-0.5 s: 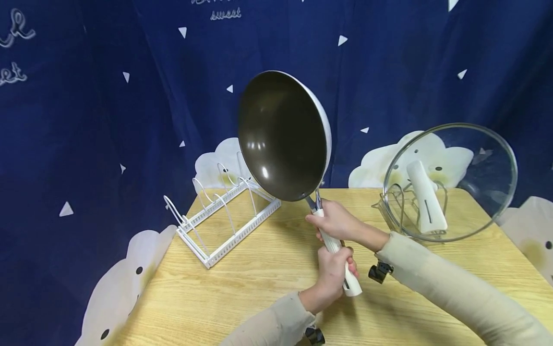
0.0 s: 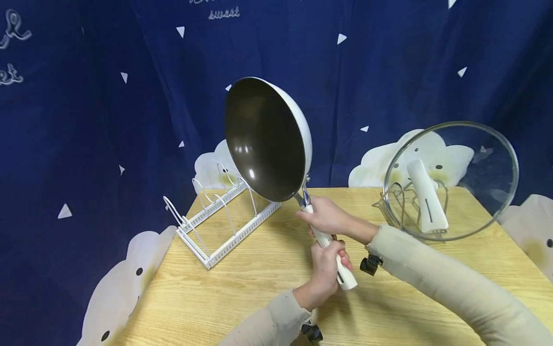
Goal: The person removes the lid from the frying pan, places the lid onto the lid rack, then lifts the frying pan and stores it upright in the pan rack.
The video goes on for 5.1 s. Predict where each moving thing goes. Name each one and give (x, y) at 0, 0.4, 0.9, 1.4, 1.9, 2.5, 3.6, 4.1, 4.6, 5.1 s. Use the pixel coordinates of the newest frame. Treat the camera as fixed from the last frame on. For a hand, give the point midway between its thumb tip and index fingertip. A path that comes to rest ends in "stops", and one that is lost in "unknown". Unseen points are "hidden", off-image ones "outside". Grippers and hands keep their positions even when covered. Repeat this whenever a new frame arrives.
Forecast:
white frying pan with dark interior: (269, 140) (261, 144) (256, 147) (248, 158) (245, 165) (244, 166) (239, 171) stops
left hand: (344, 245) (335, 242) (331, 242) (328, 242) (324, 240) (320, 237) (312, 234) stops
right hand: (303, 215) (296, 214) (292, 213) (288, 215) (286, 217) (283, 216) (277, 216) (275, 215) (272, 216) (271, 218)

